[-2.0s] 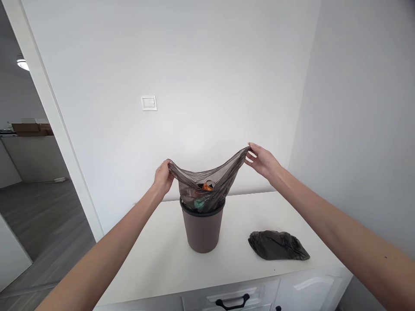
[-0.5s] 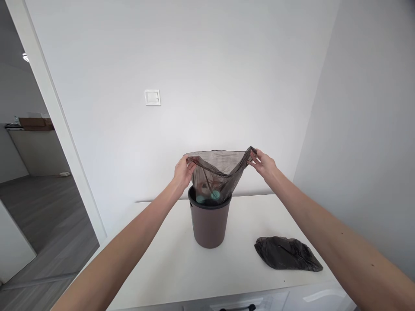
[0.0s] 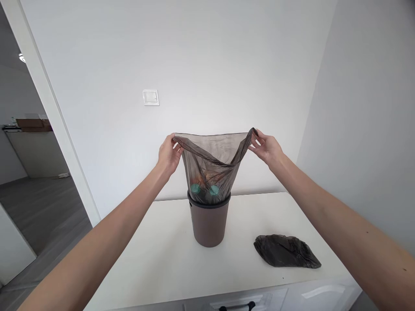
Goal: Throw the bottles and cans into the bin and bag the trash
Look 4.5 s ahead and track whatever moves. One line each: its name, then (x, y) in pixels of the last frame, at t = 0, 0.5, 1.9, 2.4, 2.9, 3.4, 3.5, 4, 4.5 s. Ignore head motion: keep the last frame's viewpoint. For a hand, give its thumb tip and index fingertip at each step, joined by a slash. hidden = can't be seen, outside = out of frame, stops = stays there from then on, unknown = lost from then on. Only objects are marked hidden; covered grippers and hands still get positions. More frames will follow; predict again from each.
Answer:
black trash bag filled with bottles and cans: (210, 171) (198, 147) outside outside (190, 283) (162, 268) (157, 272) (157, 270) (147, 284)
left hand: (177, 135)/(176, 136) (123, 97)/(123, 102) outside outside (102, 249)/(116, 235) (90, 230)/(93, 225) (89, 230)/(94, 225) (90, 232)/(103, 223) (93, 228)/(100, 227)
right hand: (256, 135)/(260, 130) (276, 89)/(281, 82) (274, 160)/(272, 154) (276, 167)/(271, 161) (274, 177)/(269, 172) (257, 201)/(251, 196) (259, 215)/(255, 213) (256, 233)/(261, 242) (246, 227)/(243, 229)

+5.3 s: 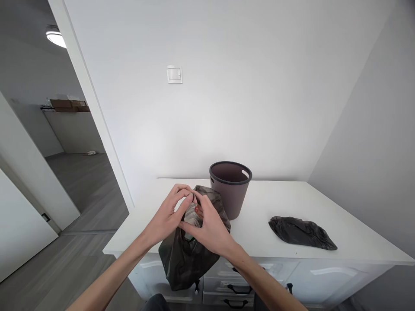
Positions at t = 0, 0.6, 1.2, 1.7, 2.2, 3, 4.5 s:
black trash bag filled with bottles and cans: (188, 246) (192, 240) (217, 232) (217, 229) (217, 244) (217, 247) (215, 249)
left hand: (193, 197)/(196, 206) (191, 208)/(199, 213) (200, 182)/(198, 195) (197, 187)/(196, 200) (217, 206)/(214, 214) (217, 221)/(216, 225) (200, 206)/(202, 214)
right hand: (182, 218)/(186, 201) (215, 195)/(212, 192) (269, 215)/(258, 208) (260, 197)/(245, 195) (219, 206)/(215, 205) (222, 204)/(216, 216) (248, 243)/(246, 245)

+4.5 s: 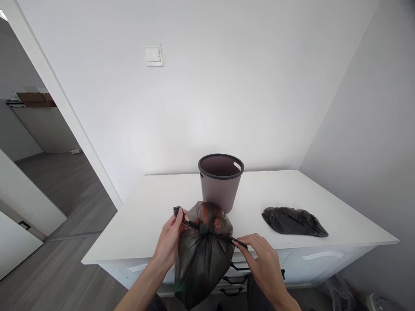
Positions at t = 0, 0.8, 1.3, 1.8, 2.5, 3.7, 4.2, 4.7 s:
black trash bag filled with bottles and cans: (204, 255) (226, 258) (281, 190) (273, 187) (278, 188) stops
left hand: (184, 209)/(188, 217) (172, 210)/(184, 214) (182, 215)/(184, 223) stops
right hand: (239, 245)/(237, 246) (247, 228)/(242, 226) (295, 177)/(294, 174) (282, 176)/(281, 174) (250, 216)/(248, 214) (250, 220)/(246, 219) (271, 220)/(280, 208) (272, 228)/(276, 222)

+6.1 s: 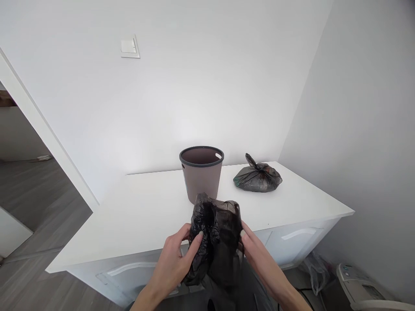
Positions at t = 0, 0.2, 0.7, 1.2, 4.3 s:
empty black trash bag: (215, 240) (208, 248) (220, 246) (217, 244) (196, 118)
left hand: (202, 234)/(202, 242) (187, 232)/(190, 239) (202, 252)/(193, 221) (146, 214)/(143, 201) (184, 142)/(193, 93)
right hand: (240, 230)/(232, 213) (237, 231)/(226, 221) (237, 223)/(225, 218) (259, 213)/(250, 209) (202, 133)/(196, 99)

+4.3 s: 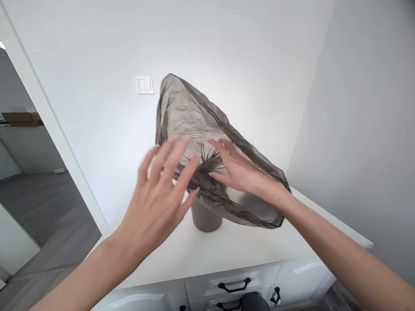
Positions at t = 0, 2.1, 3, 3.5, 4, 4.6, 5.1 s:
empty black trash bag: (207, 164) (209, 205) (201, 213) (196, 214) (278, 222) (315, 216) (315, 216)
mauve plastic waste bin: (207, 214) (207, 214) (207, 214) (196, 230) (279, 241) (308, 229) (308, 229)
left hand: (197, 190)/(207, 156) (185, 211)/(182, 180) (176, 231)/(179, 225) (162, 239)/(163, 233) (162, 242)/(164, 241) (165, 243)/(166, 243) (165, 229)/(164, 231)
right hand: (212, 173)/(206, 142) (207, 173)/(205, 172) (241, 214)/(235, 199) (204, 224)/(203, 221) (292, 235)/(285, 223) (262, 248)/(256, 241) (246, 221)/(243, 218)

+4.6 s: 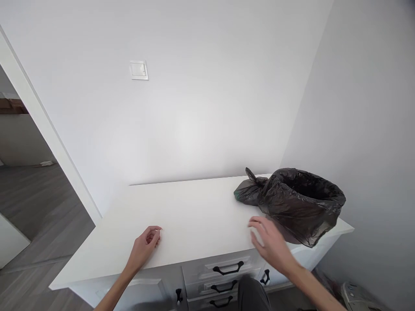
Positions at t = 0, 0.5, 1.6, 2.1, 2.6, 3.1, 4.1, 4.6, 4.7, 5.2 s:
black trash bag filled with bottles and cans: (252, 191) (252, 191) (252, 191) (251, 192) (239, 198) (215, 215) (207, 235) (207, 237) (207, 237) (204, 235)
left hand: (161, 231)/(161, 232) (160, 218)/(159, 220) (159, 216)/(160, 217) (160, 217)/(160, 217) (160, 216)/(160, 217) (159, 217)/(160, 218) (192, 212)/(194, 213) (201, 215)/(197, 208) (201, 213)/(199, 214) (176, 202)/(175, 200)
right hand: (254, 233)/(249, 227) (239, 210)/(236, 207) (240, 208)/(240, 203) (241, 209)/(238, 199) (223, 220)/(217, 206) (227, 202)/(221, 197) (222, 217)/(221, 211) (221, 220)/(214, 209) (220, 219)/(215, 217) (239, 227)/(235, 211)

